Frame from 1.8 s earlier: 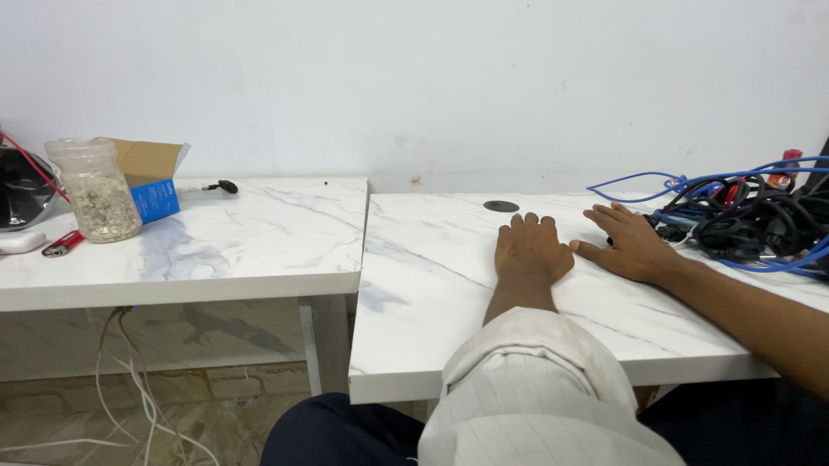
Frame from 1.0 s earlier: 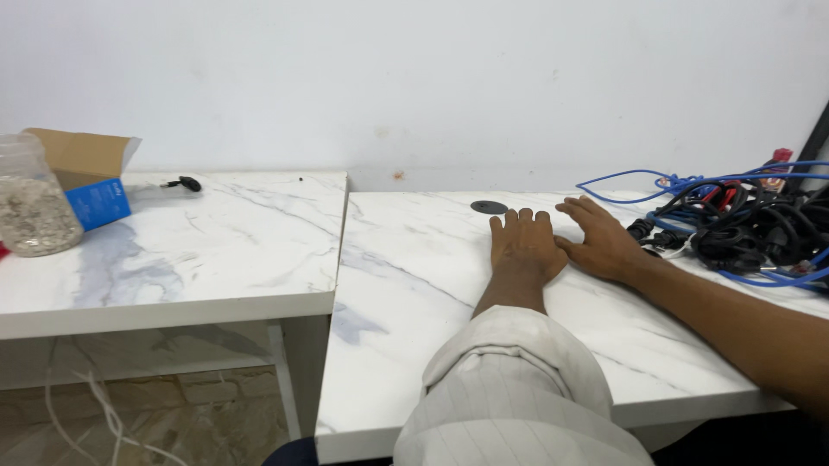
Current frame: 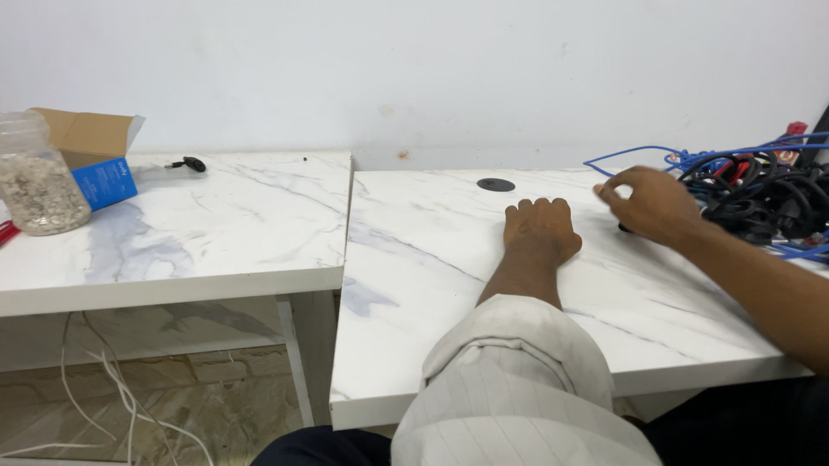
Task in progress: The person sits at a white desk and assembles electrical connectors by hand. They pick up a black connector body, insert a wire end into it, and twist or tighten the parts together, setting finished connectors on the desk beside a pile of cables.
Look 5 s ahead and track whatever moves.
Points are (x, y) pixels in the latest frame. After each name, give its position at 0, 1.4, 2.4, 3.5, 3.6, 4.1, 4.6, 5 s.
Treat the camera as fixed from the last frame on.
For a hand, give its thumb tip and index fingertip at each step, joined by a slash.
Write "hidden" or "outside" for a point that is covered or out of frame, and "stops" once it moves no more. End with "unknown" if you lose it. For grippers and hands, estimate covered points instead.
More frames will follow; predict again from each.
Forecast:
black adapter with thin wrapped cord: hidden (598, 195) (540, 211) (541, 192) (549, 196) (550, 197) (551, 196) (539, 193)
left hand: (564, 236)/(557, 225) (607, 207)/(581, 199) (522, 199)/(520, 196) (516, 191)/(513, 188) (530, 198)/(526, 200) (547, 196)/(530, 189) (550, 191)/(535, 186) (542, 194)/(539, 186)
right hand: (600, 192)/(614, 191) (613, 207)/(614, 189) (557, 208)/(553, 199) (573, 195)/(572, 191) (572, 198)/(569, 193) (588, 186)/(587, 181) (564, 206)/(554, 179) (558, 202)/(559, 194)

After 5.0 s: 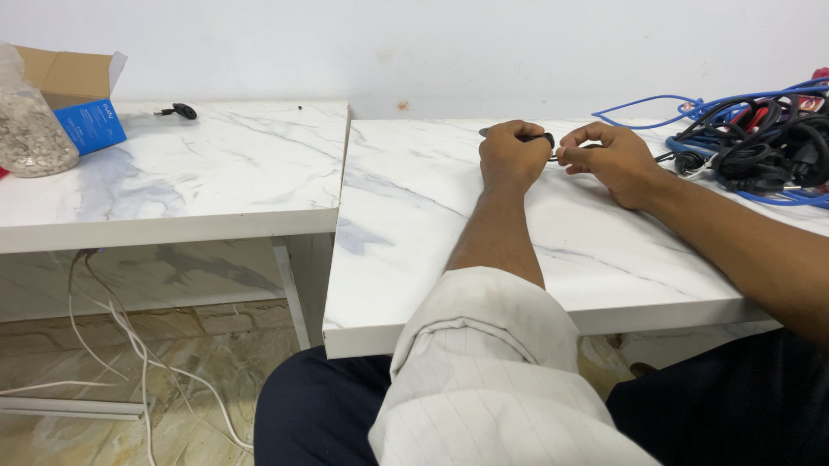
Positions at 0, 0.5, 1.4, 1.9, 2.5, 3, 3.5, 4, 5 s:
black adapter with thin wrapped cord: (539, 140) (531, 140) (533, 141) (557, 149) (541, 144) (560, 142) (533, 147) (544, 143) (560, 165)
left hand: (543, 146)/(540, 139) (538, 152)/(532, 137) (534, 146)/(525, 137) (551, 141)/(549, 137) (530, 127)/(528, 125) (545, 148)/(546, 139) (529, 154)/(522, 143) (544, 156)/(531, 141) (552, 176)/(542, 157)
right hand: (559, 155)/(560, 148) (561, 156)/(559, 151) (563, 167)/(555, 146) (559, 169)/(551, 141) (549, 165)/(556, 170) (563, 157)/(572, 147) (561, 168)/(548, 162) (566, 161)/(563, 124) (576, 182)/(565, 155)

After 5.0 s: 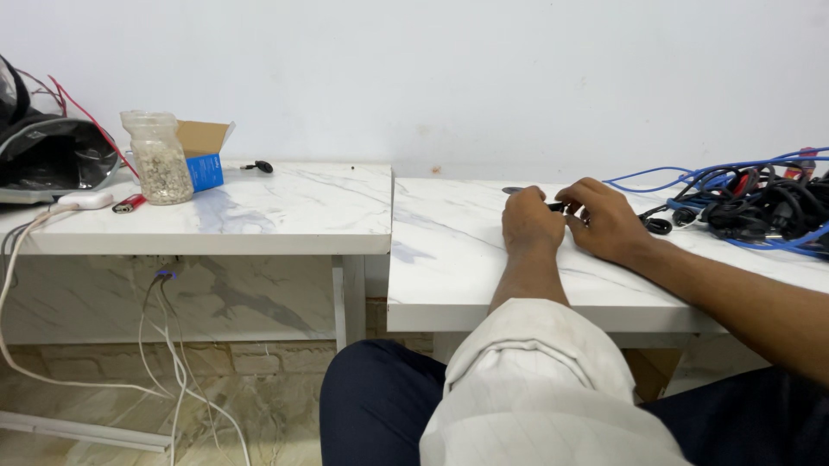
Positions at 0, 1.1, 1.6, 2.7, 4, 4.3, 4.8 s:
black adapter with thin wrapped cord: (556, 207) (563, 214) (539, 204) (568, 208) (527, 208) (549, 211) (575, 216)
left hand: (551, 216)/(543, 202) (548, 219)/(551, 209) (532, 202)/(529, 200) (575, 216)/(552, 215) (530, 222)/(531, 207) (543, 222)/(537, 218) (562, 218)/(553, 214)
right hand: (568, 220)/(559, 199) (585, 224)/(555, 201) (566, 220)/(570, 217) (575, 215)/(567, 202) (574, 215)/(568, 217) (567, 235)/(564, 230) (571, 217)/(560, 213)

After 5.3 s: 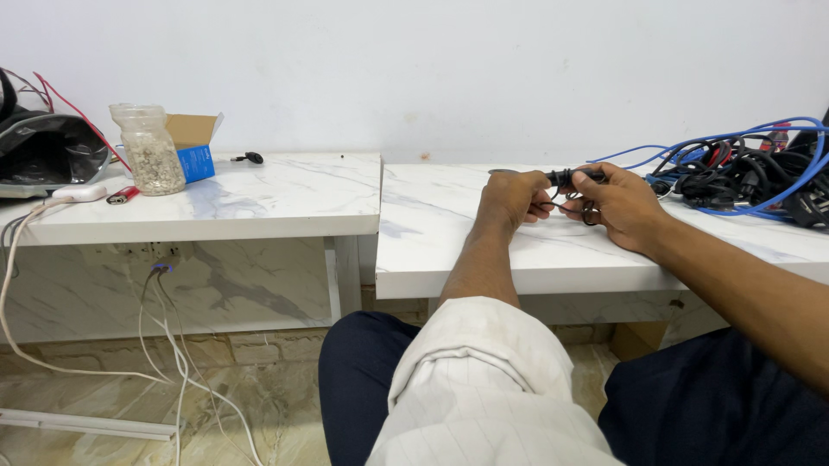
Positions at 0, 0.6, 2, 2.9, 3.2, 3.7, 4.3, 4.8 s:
black adapter with thin wrapped cord: (570, 177) (553, 188) (560, 191) (561, 181) (525, 177) (529, 175) (541, 201) (549, 198)
left hand: (546, 181)/(545, 194) (512, 175)/(514, 186) (517, 200)/(536, 180) (570, 190)/(551, 187) (516, 195)/(513, 167) (526, 198)/(531, 165) (528, 188)/(524, 190) (536, 185)/(531, 180)
right hand: (579, 174)/(573, 177) (571, 179)/(561, 189) (570, 188)/(562, 185) (566, 190)/(565, 179) (564, 197)/(562, 181) (569, 201)/(559, 184) (571, 199)/(562, 195) (566, 182)/(563, 190)

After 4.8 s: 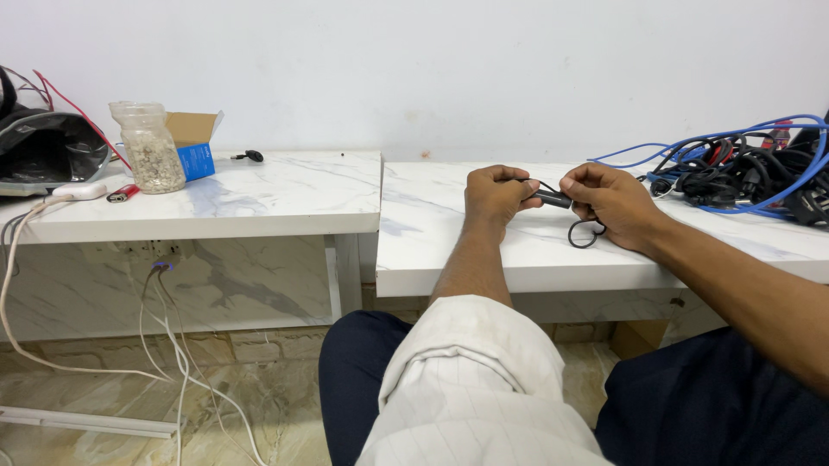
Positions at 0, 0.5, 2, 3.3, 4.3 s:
black adapter with thin wrapped cord: (548, 197) (534, 188) (539, 182) (531, 187) (557, 189)
left hand: (535, 183)/(530, 179) (524, 179)/(517, 177) (531, 190)/(528, 177) (521, 190)/(525, 178) (545, 199)/(554, 177)
right hand: (565, 181)/(562, 189) (548, 211)/(547, 210) (549, 211)/(545, 207) (538, 216)/(530, 207) (573, 199)/(569, 193)

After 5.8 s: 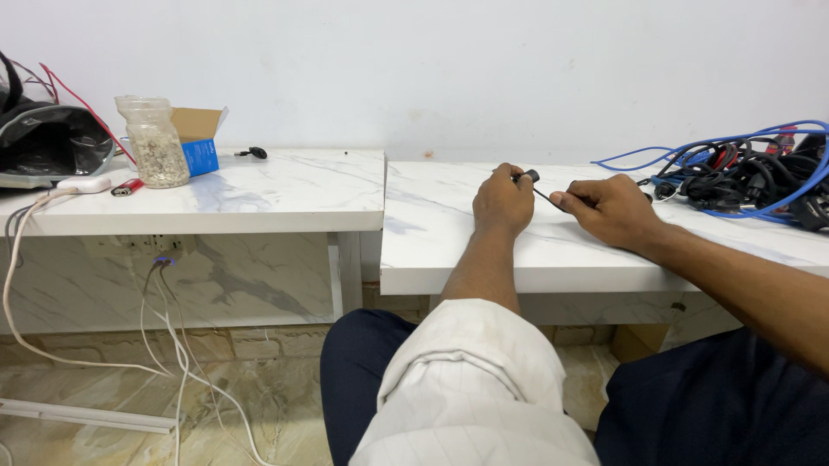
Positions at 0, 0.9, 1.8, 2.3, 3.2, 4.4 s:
black adapter with thin wrapped cord: (527, 177) (560, 204) (538, 192) (547, 198) (540, 194) (538, 175)
left hand: (525, 177)/(520, 176) (575, 222)/(556, 207) (539, 200)/(531, 188) (570, 210)/(553, 201) (542, 198)/(537, 192) (540, 169)/(533, 180)
right hand: (555, 199)/(570, 213) (572, 179)/(573, 178) (556, 206)/(551, 200) (565, 195)/(563, 189) (554, 211)/(549, 202) (545, 213)/(536, 204)

